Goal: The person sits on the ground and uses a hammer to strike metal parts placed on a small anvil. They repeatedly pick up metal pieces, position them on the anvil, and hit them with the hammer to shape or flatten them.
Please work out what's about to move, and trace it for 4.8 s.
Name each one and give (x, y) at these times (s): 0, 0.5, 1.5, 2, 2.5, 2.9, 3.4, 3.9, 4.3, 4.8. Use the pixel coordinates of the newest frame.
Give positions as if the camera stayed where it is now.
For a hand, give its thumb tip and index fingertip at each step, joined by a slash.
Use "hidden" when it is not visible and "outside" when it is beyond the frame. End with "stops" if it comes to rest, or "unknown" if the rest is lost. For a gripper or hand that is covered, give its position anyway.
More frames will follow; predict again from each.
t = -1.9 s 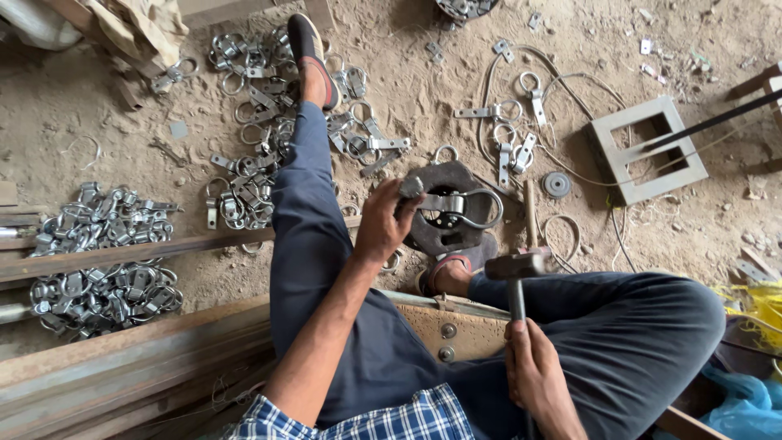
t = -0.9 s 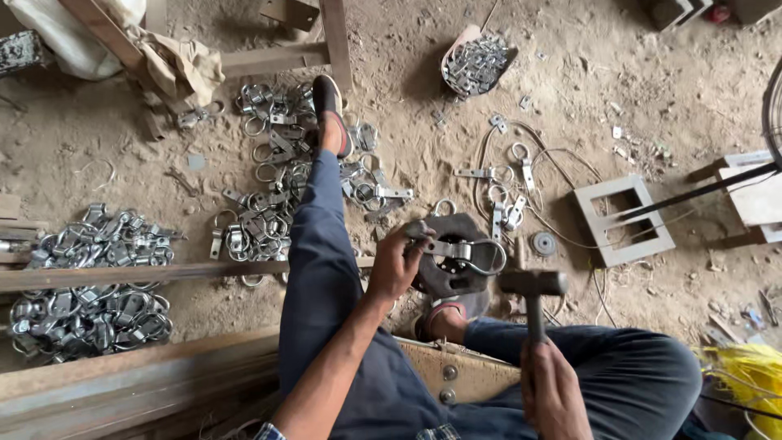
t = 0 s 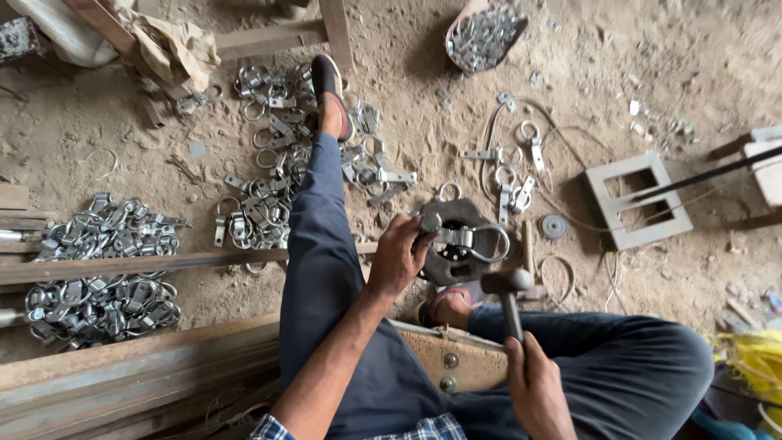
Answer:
metal-handled sledge hammer: (512, 312) (478, 270) (544, 350) (586, 288) (517, 303) (543, 354) (537, 348) (716, 346) (526, 273) (533, 298)
steel punch: (426, 229) (425, 249) (411, 216) (432, 217) (428, 228) (392, 213) (413, 219) (441, 223) stops
left hand: (436, 234)/(432, 226) (433, 254)/(428, 241) (427, 219)/(425, 216) (437, 222)/(433, 216) (434, 226)/(431, 221) (409, 217)/(414, 220) (429, 226)/(426, 221) (442, 232)/(436, 218) stops
right hand: (512, 342)/(511, 347) (494, 308)/(504, 286) (559, 391)/(538, 387) (555, 338)/(554, 337) (530, 345)/(512, 346) (562, 378)/(531, 385) (555, 379)/(525, 386) (493, 296)/(502, 279) (541, 310)/(524, 310) (548, 300)/(537, 308)

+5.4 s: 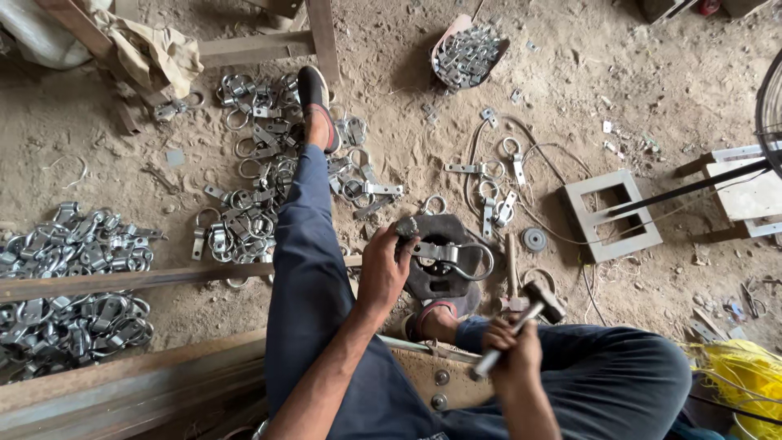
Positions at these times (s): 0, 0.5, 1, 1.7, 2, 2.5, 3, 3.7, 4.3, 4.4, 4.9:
metal-handled sledge hammer: (525, 318) (525, 351) (521, 345) (653, 349) (474, 308) (529, 352) (508, 350) (500, 269) (556, 352) (549, 350) (501, 304)
steel punch: (404, 233) (383, 228) (389, 236) (412, 246) (402, 249) (382, 226) (404, 222) (400, 230) (382, 221) (384, 221) (402, 230)
left hand: (417, 240)/(409, 232) (402, 233)/(402, 228) (406, 241)/(404, 236) (414, 254)/(411, 236) (408, 255)/(409, 241) (400, 233)/(398, 228) (413, 230)/(407, 224) (415, 227)/(411, 223) (397, 229)/(396, 225) (398, 231)/(397, 226) (408, 240)/(406, 229)
right hand: (526, 317)/(513, 322) (535, 359)/(518, 369) (531, 351)/(509, 361) (501, 315)/(507, 302) (490, 351)/(494, 330) (527, 393)/(543, 384) (515, 393)/(512, 383) (502, 309)/(494, 320) (569, 378)/(539, 389) (562, 374)/(533, 386) (505, 336)/(506, 337)

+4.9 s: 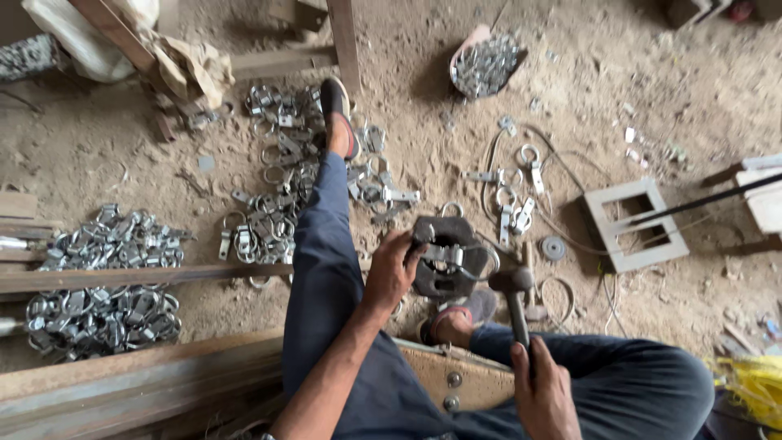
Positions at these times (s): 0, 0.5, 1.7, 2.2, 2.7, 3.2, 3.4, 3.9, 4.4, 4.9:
metal-handled sledge hammer: (518, 313) (473, 281) (524, 338) (528, 338) (535, 346) (527, 344) (524, 336) (520, 338) (523, 335) (526, 343)
steel punch: (420, 237) (419, 252) (368, 232) (366, 232) (354, 231) (375, 211) (413, 243) (485, 303) (447, 306) (383, 244)
steel ring with flat strap: (452, 255) (449, 266) (444, 248) (434, 251) (424, 250) (412, 217) (451, 246) (436, 255) (452, 254) (456, 260)
left hand: (426, 247)/(423, 236) (427, 251)/(424, 243) (403, 239)/(388, 241) (399, 242)/(381, 233) (381, 232)/(367, 242) (419, 212)/(398, 205) (459, 254)/(463, 250) (471, 289)/(480, 282) (457, 312)/(454, 298) (415, 249)/(402, 249)
right hand: (522, 345)/(523, 347) (487, 324)/(488, 309) (518, 346)/(509, 360) (520, 344)/(515, 366) (528, 350)/(518, 369) (517, 349)/(510, 364) (519, 347)/(512, 364) (517, 346)/(506, 361) (518, 347)/(511, 364) (520, 349)/(514, 368)

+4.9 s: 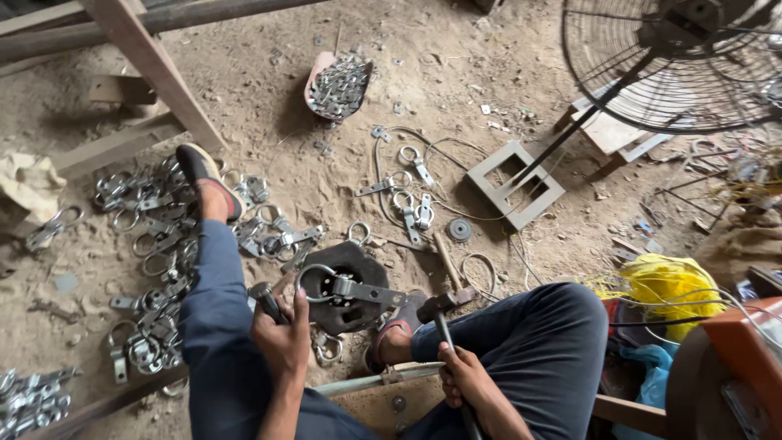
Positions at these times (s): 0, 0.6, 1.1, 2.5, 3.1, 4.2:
metal-handled sledge hammer: (445, 334) (443, 330) (442, 332) (441, 327) (419, 256) (403, 240)
steel punch: (268, 303) (253, 311) (291, 320) (294, 314) (387, 298) (376, 276)
steel ring with flat strap: (346, 288) (331, 292) (343, 313) (336, 281) (326, 295) (326, 295)
left hand: (302, 295)/(293, 299) (290, 303)/(273, 316) (295, 331)/(293, 327) (308, 318)/(294, 316) (391, 305)/(384, 284) (374, 290)/(362, 267)
right hand: (441, 343)/(442, 363) (443, 344)/(440, 359) (442, 343)/(439, 360) (440, 339)/(438, 357) (398, 292)/(405, 294) (386, 264)/(395, 273)

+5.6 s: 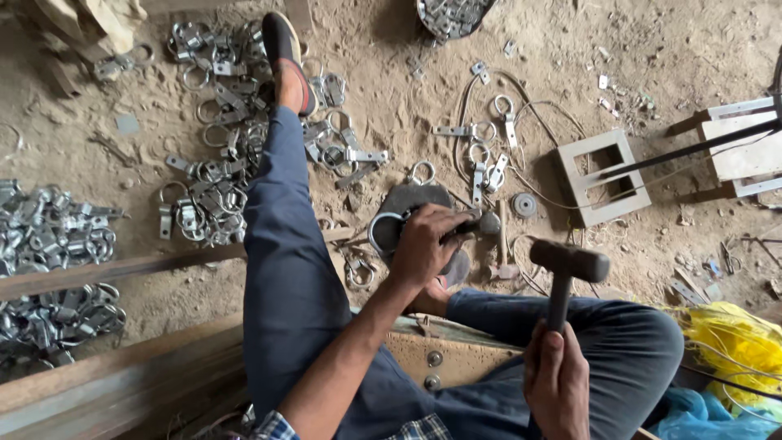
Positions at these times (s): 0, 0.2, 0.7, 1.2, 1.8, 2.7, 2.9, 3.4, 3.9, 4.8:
metal-handled sledge hammer: (560, 297) (568, 322) (568, 321) (574, 323) (549, 312) (567, 312) (578, 337) (575, 337) (573, 337) (523, 217)
steel punch: (473, 226) (451, 217) (435, 225) (451, 231) (465, 234) (455, 217) (439, 204) (436, 186) (437, 184) (457, 201)
steel ring with flat strap: (391, 226) (391, 226) (416, 221) (404, 220) (402, 221) (406, 218) (413, 216) (417, 214) (414, 216) (398, 212)
left hand: (471, 236)/(470, 216) (464, 214)/(464, 207) (464, 229)/(460, 211) (459, 232)/(460, 211) (459, 236)/(466, 213) (464, 229)/(456, 214) (463, 215)/(457, 201) (457, 203)/(450, 198) (458, 204)/(446, 198) (467, 207)/(456, 194)
right hand: (552, 330)/(530, 337) (567, 353)/(539, 355) (566, 350)/(539, 354) (571, 348)/(542, 353) (547, 341)/(524, 351) (571, 363)/(558, 348) (587, 368)/(552, 372) (585, 361)/(550, 369) (584, 360)/(549, 370) (541, 261)/(537, 264)

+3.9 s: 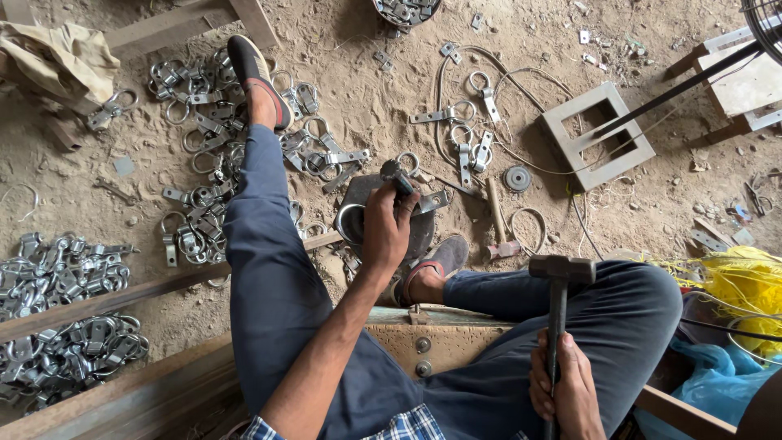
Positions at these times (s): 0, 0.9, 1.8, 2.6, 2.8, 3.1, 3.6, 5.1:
metal-handled sledge hammer: (557, 308) (470, 198) (535, 299) (639, 181) (463, 199) (504, 261) (518, 289) (494, 288)
steel punch: (397, 178) (418, 192) (399, 181) (418, 189) (420, 193) (408, 189) (397, 225) (403, 212)
steel ring with flat strap: (391, 213) (370, 213) (394, 211) (371, 213) (380, 217) (385, 216) (389, 215) (384, 208)
left hand: (418, 195)/(410, 191) (428, 196)/(417, 185) (422, 195)/(411, 193) (427, 200)/(415, 190) (427, 204)/(419, 190) (423, 202)/(412, 196) (419, 233)/(414, 212) (415, 217)/(411, 205)
right hand: (569, 330)/(538, 344) (490, 238)/(492, 241) (541, 321)/(522, 338) (537, 257)/(545, 253) (474, 244)/(479, 242) (514, 299)/(500, 320) (526, 319)/(507, 337) (501, 320)/(481, 330)

